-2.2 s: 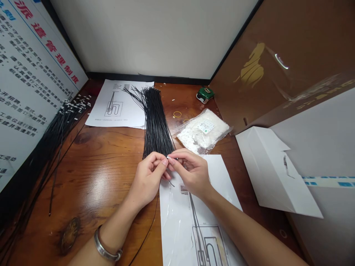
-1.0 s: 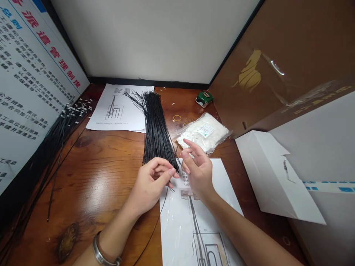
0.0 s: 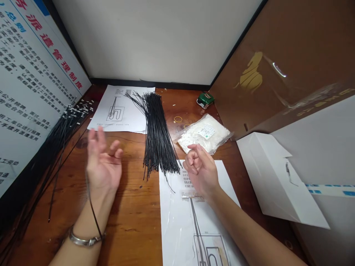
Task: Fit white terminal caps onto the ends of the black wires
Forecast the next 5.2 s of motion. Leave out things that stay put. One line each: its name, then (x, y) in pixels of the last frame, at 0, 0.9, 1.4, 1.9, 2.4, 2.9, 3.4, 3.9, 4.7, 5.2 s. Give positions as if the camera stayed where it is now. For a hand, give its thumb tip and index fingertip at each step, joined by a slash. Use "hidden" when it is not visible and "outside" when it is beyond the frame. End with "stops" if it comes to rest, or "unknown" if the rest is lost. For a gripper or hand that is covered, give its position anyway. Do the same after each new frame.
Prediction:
thin black wire: hidden (167, 182) (170, 187) (170, 187) (168, 178) (171, 178) (175, 179) (177, 181) (179, 187) (181, 192)
left hand: (96, 138)/(95, 132) (155, 171)/(164, 172) (165, 184)/(172, 188) (163, 185)/(168, 187) (168, 173)/(167, 174) (166, 173)/(171, 174) (170, 179)/(177, 171) (186, 198)/(188, 196) (181, 195)/(188, 188) (174, 179)/(180, 181)
right hand: (197, 144)/(189, 148) (180, 156)/(180, 159) (177, 159)/(177, 163) (176, 159)/(176, 162) (169, 177)/(175, 179) (177, 173)/(175, 179) (173, 169)/(168, 170) (170, 168)/(167, 168) (170, 169)/(165, 168) (173, 172)/(167, 169)

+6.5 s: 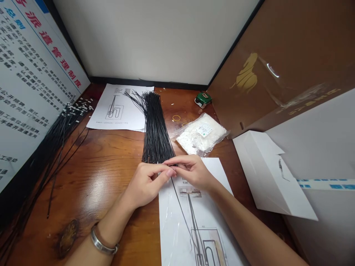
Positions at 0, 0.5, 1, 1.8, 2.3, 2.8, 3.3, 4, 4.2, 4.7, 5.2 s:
thin black wire: (181, 208) (174, 214) (147, 217) (144, 215) (135, 217) (127, 222) stops
white terminal cap: hidden hidden hidden hidden hidden hidden (199, 137) (165, 156) (165, 156) (161, 154) (164, 156)
left hand: (171, 172)/(176, 179) (173, 176)/(177, 191) (172, 175)/(169, 194) (167, 168)/(170, 156) (166, 165)/(166, 156) (162, 160)/(162, 171) (161, 160)/(165, 161) (162, 160)/(163, 162) stops
right hand: (170, 168)/(162, 163) (170, 166)/(162, 162) (171, 166)/(162, 164) (205, 141)/(199, 138) (194, 143)/(191, 137) (195, 140)/(193, 140) (202, 136)/(201, 138) (166, 157)/(167, 147) (167, 157)/(165, 145) (166, 159)/(161, 156) (170, 159)/(166, 158)

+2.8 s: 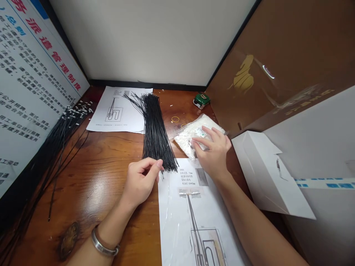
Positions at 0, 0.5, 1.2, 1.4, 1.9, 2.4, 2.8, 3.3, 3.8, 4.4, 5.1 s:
white terminal cap: hidden (198, 138) (164, 157) (164, 157) (160, 155) (164, 158) stops
left hand: (161, 162)/(162, 173) (160, 162)/(165, 163) (162, 161)/(163, 163) (161, 161)/(162, 161) (162, 161)/(162, 161) (162, 161)/(163, 161) (161, 161)/(162, 164) (161, 161)/(162, 165) stops
right hand: (194, 141)/(192, 141) (200, 137)/(200, 140) (166, 158)/(166, 149) (166, 159)/(164, 147) (166, 160)/(161, 158) (169, 161)/(165, 159) (166, 160)/(163, 152) (165, 160)/(163, 159) stops

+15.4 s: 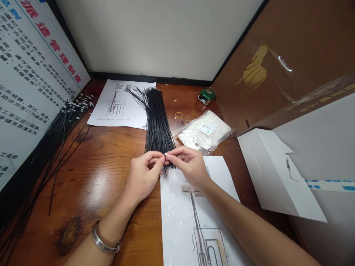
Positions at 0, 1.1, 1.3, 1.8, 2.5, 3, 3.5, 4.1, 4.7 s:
thin black wire: (130, 223) (130, 224) (130, 224) (142, 223) (139, 223) (131, 225) (97, 215) (54, 203) (54, 203)
left hand: (164, 159)/(165, 160) (166, 158)/(167, 162) (165, 157)/(166, 161) (165, 159)/(167, 164) (165, 159)/(166, 167) (167, 162)/(168, 161) (119, 141)/(123, 131) (150, 159)/(148, 163) (159, 167)/(155, 171)
right hand: (167, 157)/(167, 156) (168, 158)/(165, 155) (168, 157)/(166, 156) (169, 157)/(166, 156) (168, 158)/(166, 158) (173, 154)/(171, 153) (211, 142)/(205, 142) (201, 141)/(197, 140) (201, 141)/(198, 141)

